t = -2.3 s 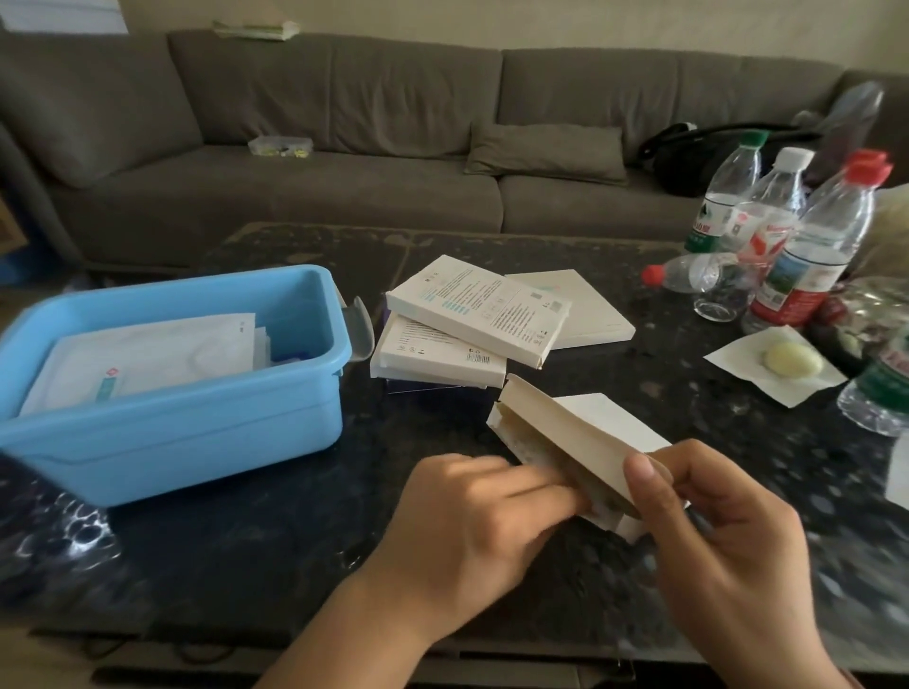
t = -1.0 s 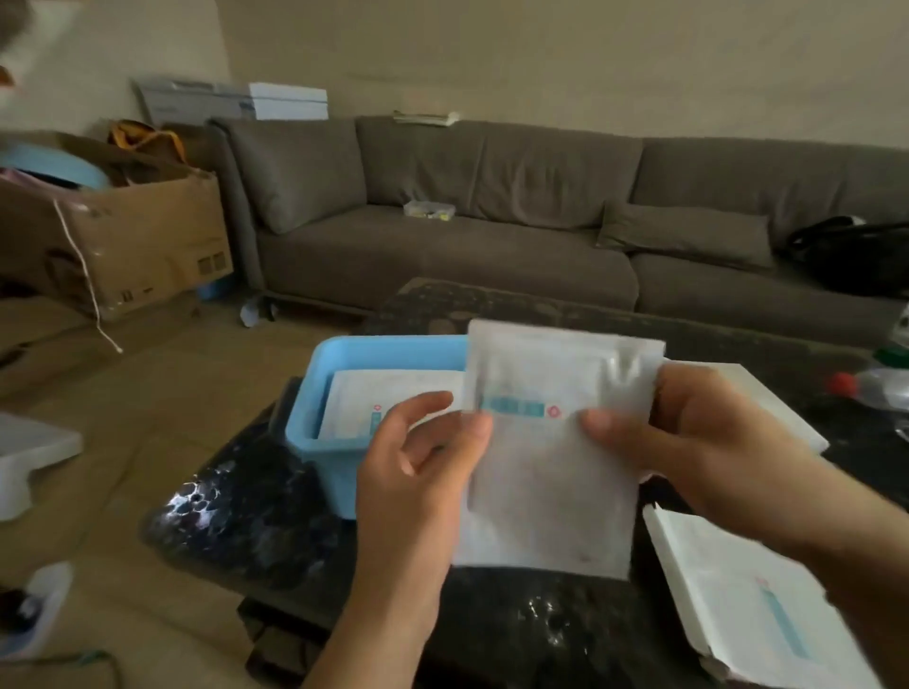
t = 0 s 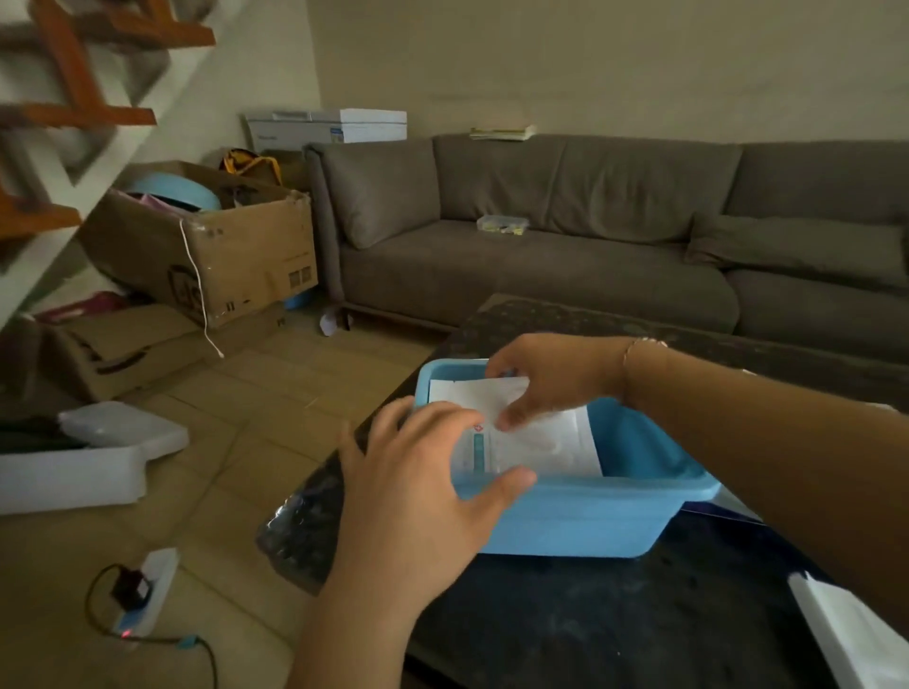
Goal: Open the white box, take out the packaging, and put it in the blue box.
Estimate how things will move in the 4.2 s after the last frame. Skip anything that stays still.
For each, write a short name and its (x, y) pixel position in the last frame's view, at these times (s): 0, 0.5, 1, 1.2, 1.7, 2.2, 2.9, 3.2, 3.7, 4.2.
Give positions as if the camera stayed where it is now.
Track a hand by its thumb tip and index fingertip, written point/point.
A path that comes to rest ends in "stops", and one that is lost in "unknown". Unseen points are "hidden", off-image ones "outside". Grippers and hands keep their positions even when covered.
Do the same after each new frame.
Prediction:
white cardboard box: (859, 636) (859, 636) outside outside outside outside outside outside outside outside
left hand: (536, 467)/(490, 419) (546, 440)/(484, 429) (799, 535)/(771, 514) (899, 567)/(868, 504) outside outside outside outside outside outside/(871, 429)
right hand: (493, 423)/(487, 406) (511, 413)/(498, 362) outside outside outside outside outside outside outside outside

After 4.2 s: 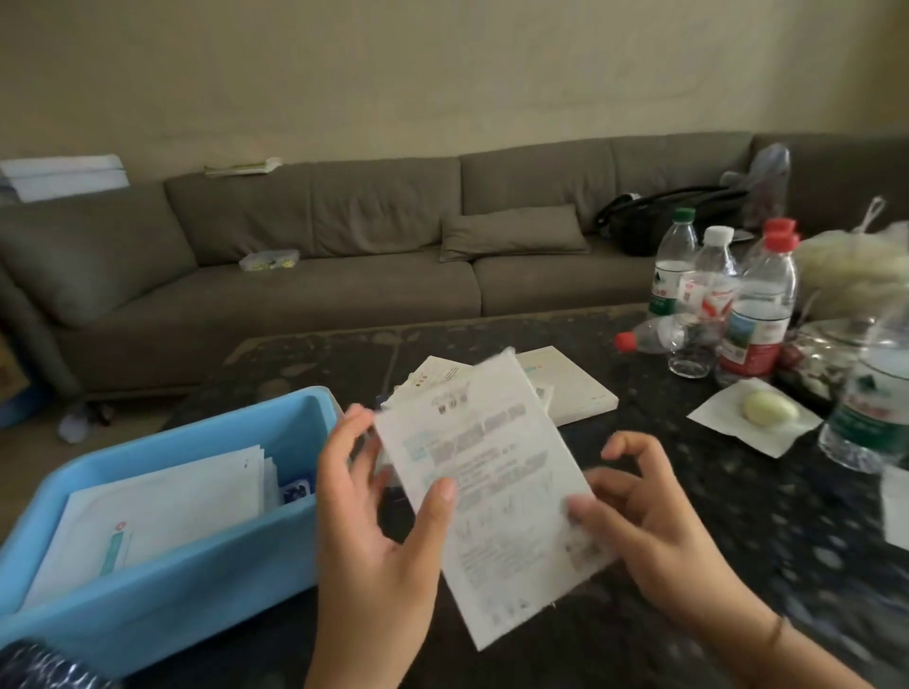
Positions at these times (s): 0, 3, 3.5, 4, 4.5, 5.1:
white cardboard box: (494, 497) (455, 378) stops
white cardboard box: (565, 384) (512, 516) (509, 521) (515, 522) (501, 553) (501, 554)
left hand: (467, 471)/(384, 406) (490, 663)/(528, 520) (476, 667)/(517, 547) (462, 470)/(402, 422) (446, 482)/(434, 472) (375, 444)/(397, 469)
right hand: (564, 495)/(596, 458) (537, 421)/(542, 421) (559, 407)/(554, 414) (526, 490)/(501, 474) (494, 538)/(471, 504) (495, 557)/(474, 519)

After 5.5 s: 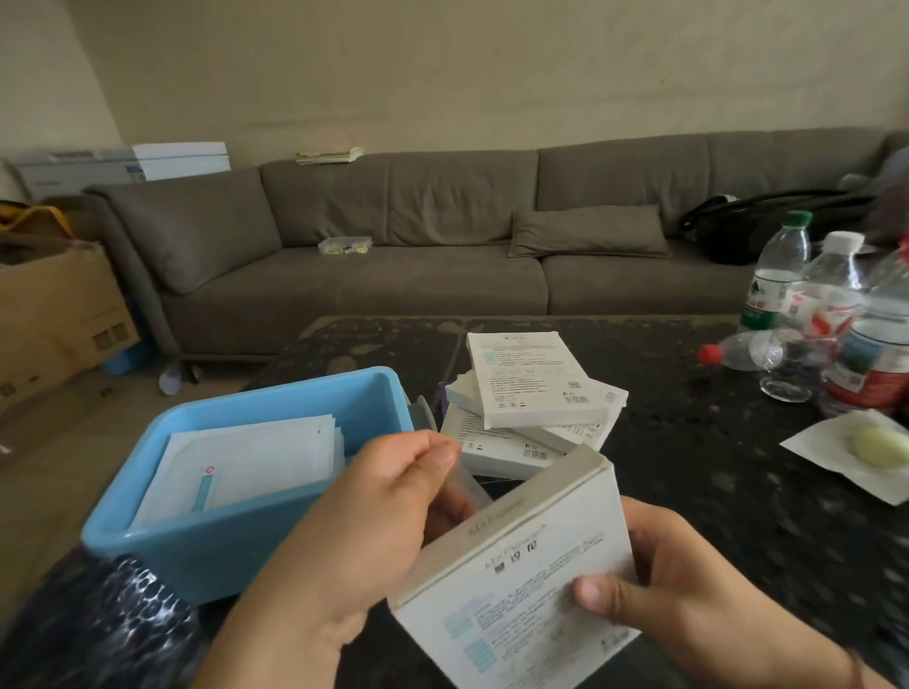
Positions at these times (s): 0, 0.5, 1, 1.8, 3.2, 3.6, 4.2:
white cardboard box: (528, 582) (586, 584) (610, 596) (591, 614) (696, 642) (672, 649) outside
left hand: (454, 428)/(483, 485) (460, 435)/(517, 457) (577, 556)/(538, 502) (565, 545)/(531, 480) (644, 666)/(672, 595) outside/(672, 629) outside/(618, 623)
right hand: (564, 576)/(525, 519) (645, 484)/(611, 456) (644, 521)/(616, 525) (648, 506)/(642, 500) (670, 664)/(714, 685) unknown

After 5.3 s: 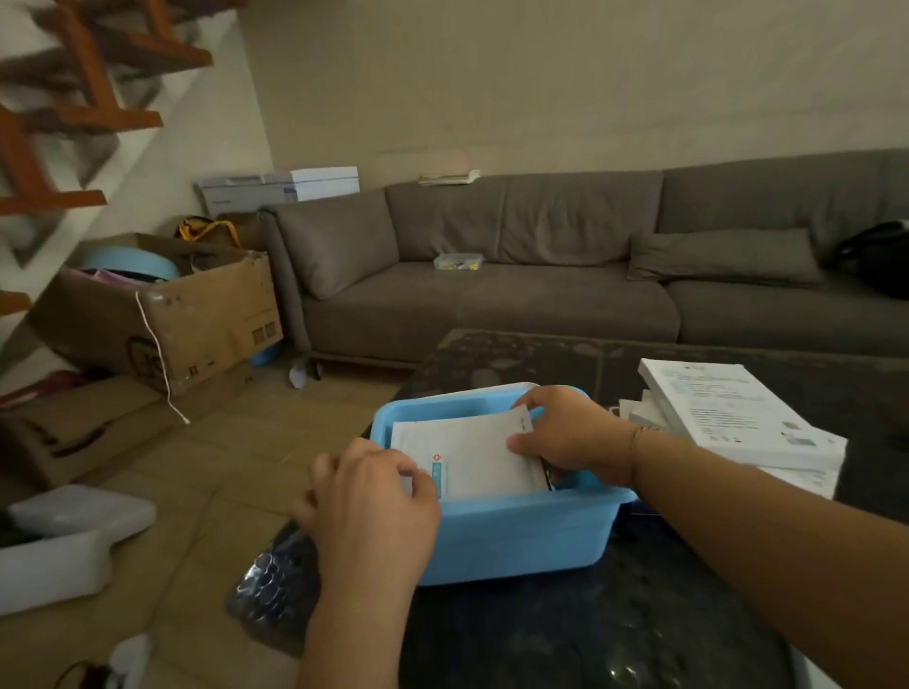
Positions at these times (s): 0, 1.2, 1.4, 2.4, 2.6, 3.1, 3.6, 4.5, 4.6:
white cardboard box: (817, 672) (871, 666) (815, 601) (774, 598) (782, 597) (796, 659) stops
white sachet with teal label: (472, 455) (413, 449) (413, 449) (413, 449) (413, 449) (413, 449) (413, 449) hidden hidden
white sachet with teal label: hidden hidden hidden hidden outside (810, 649) (590, 483) (467, 457) (466, 458)
left hand: (420, 459)/(422, 461) outside outside outside (864, 680)/outside (654, 495)/(657, 484) (480, 416)/(491, 421) (434, 451)/(406, 422) (433, 451)/(407, 426)
right hand: (504, 436)/(506, 411) outside outside outside outside outside (647, 462)/(633, 426) (493, 449)/(504, 392) (489, 465)/(499, 408)

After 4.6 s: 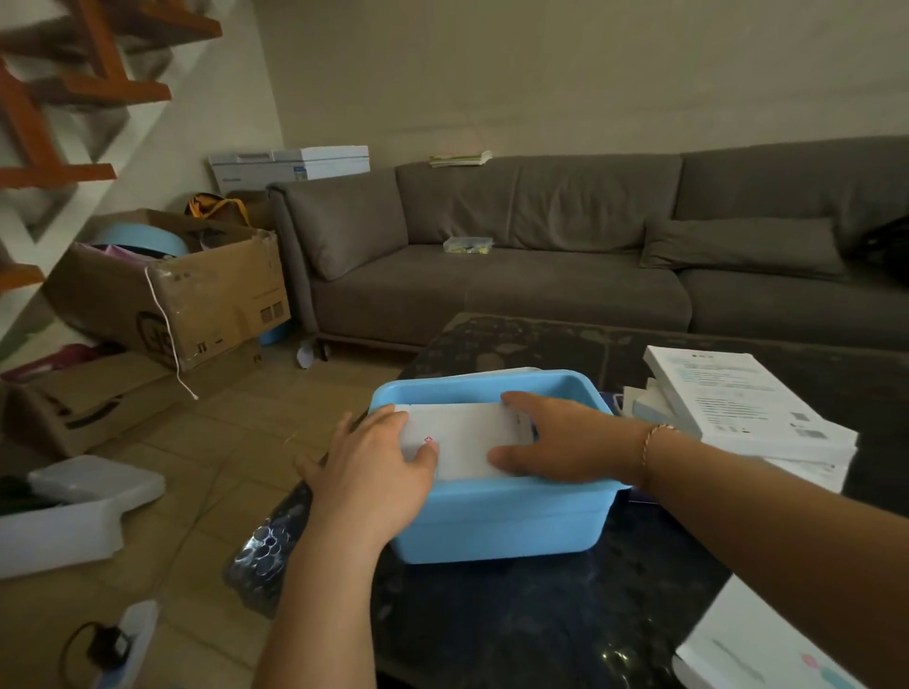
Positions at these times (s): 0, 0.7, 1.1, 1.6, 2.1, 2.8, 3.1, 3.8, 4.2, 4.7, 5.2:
white cardboard box: (767, 646) (767, 646) (767, 646) (801, 662) (816, 601) (847, 600) (862, 604) (783, 663) stops
white sachet with teal label: hidden hidden hidden hidden hidden hidden hidden outside (716, 550) (586, 511) (458, 426)
left hand: (428, 430)/(404, 405) (440, 427)/(413, 407) (437, 424)/(410, 392) outside outside/(896, 673) outside outside (769, 567)/(765, 552) (626, 465)/(644, 447) (469, 417)/(478, 420) (374, 429)/(378, 419)
right hand: (485, 447)/(499, 390) (493, 412)/(492, 430) (515, 374)/(538, 382) outside outside outside outside outside (809, 584)/(766, 556) (651, 499)/(625, 490) (491, 420)/(493, 421)

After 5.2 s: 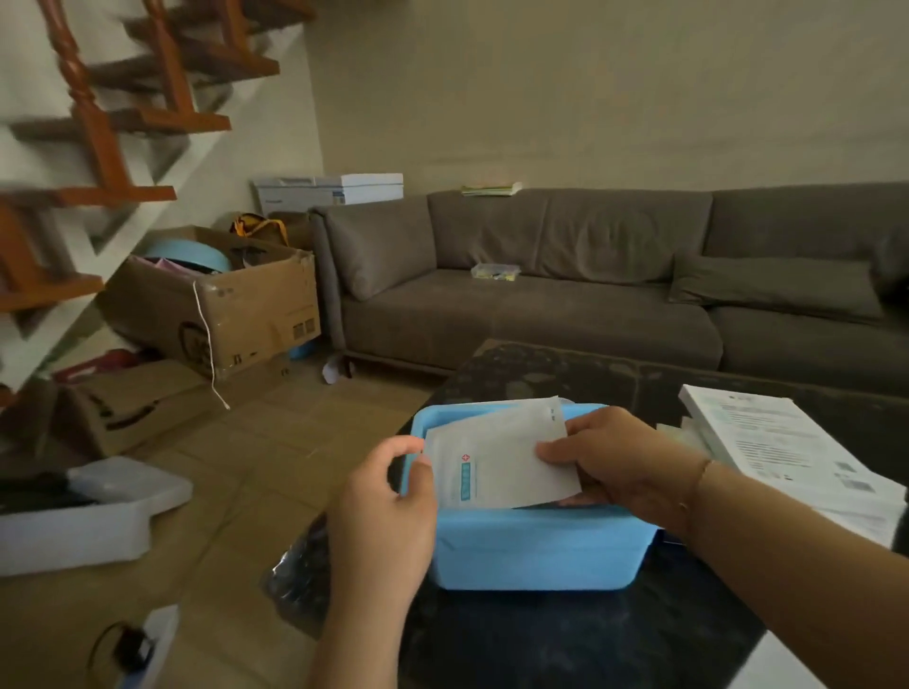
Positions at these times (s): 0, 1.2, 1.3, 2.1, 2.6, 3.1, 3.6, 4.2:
white cardboard box: (774, 668) (774, 668) outside outside outside stops
white sachet with teal label: hidden hidden hidden hidden outside (885, 675) (574, 447) (531, 460)
left hand: (422, 453)/(425, 443) (703, 584)/(672, 595) (778, 666)/outside outside (838, 620)/(828, 609) (650, 511)/(646, 509) (441, 410)/(453, 408) (497, 434)/(482, 392)
right hand: (532, 450)/(532, 451) outside outside outside outside outside/(811, 666) (600, 419)/(592, 410) (540, 426)/(555, 393)

